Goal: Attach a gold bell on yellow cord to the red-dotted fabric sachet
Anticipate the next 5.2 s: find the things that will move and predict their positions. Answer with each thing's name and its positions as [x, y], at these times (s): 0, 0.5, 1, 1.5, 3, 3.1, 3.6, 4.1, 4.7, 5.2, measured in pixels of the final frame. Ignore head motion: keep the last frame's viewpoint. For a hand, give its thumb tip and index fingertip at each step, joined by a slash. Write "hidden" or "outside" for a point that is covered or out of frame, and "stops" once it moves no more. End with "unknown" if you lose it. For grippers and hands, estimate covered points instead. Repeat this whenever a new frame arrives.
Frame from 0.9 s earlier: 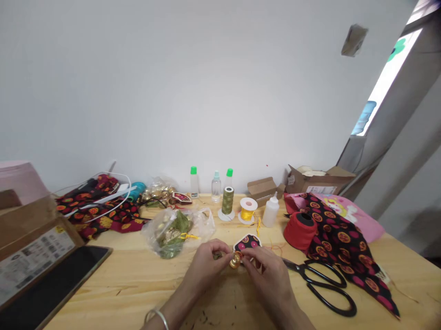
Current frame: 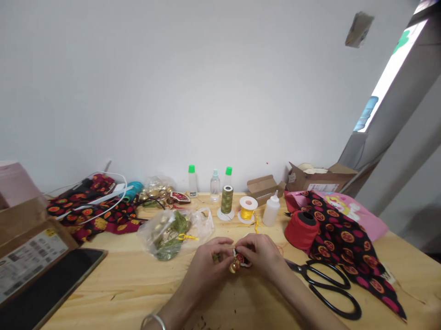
gold bell on yellow cord: [235, 265] [234, 264] [234, 262] [234, 263] [235, 263] [237, 262] [234, 262] [235, 262] [236, 254] [236, 259]
left hand: [234, 255]/[238, 261] [234, 253]/[236, 261] [233, 255]/[234, 261] [234, 257]/[234, 264] [233, 257]/[236, 262] [233, 258]/[235, 256] [231, 256]/[234, 257] [232, 254]/[234, 260] [230, 249]/[232, 251] [231, 255]/[239, 253]
right hand: [241, 247]/[236, 254] [238, 251]/[235, 259] [237, 254]/[235, 258] [242, 258]/[243, 267] [238, 254]/[238, 261] [238, 253]/[237, 260] [241, 253]/[239, 261] [241, 254]/[241, 264] [238, 263]/[235, 263] [239, 255]/[234, 260]

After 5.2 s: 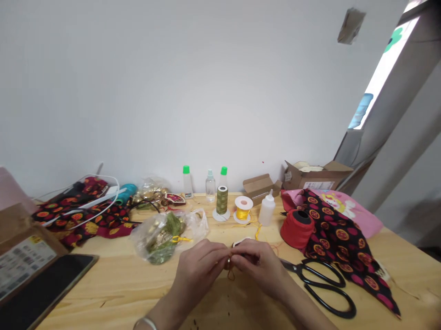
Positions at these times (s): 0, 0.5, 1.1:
gold bell on yellow cord: [229, 261] [230, 266] [231, 272]
red-dotted fabric sachet with white edge: [245, 255] [243, 263] [245, 268]
left hand: [225, 257]/[232, 255] [226, 261]/[232, 262] [228, 271]/[235, 269]
right hand: [233, 257]/[227, 262] [233, 256]/[227, 264] [239, 263]/[232, 271]

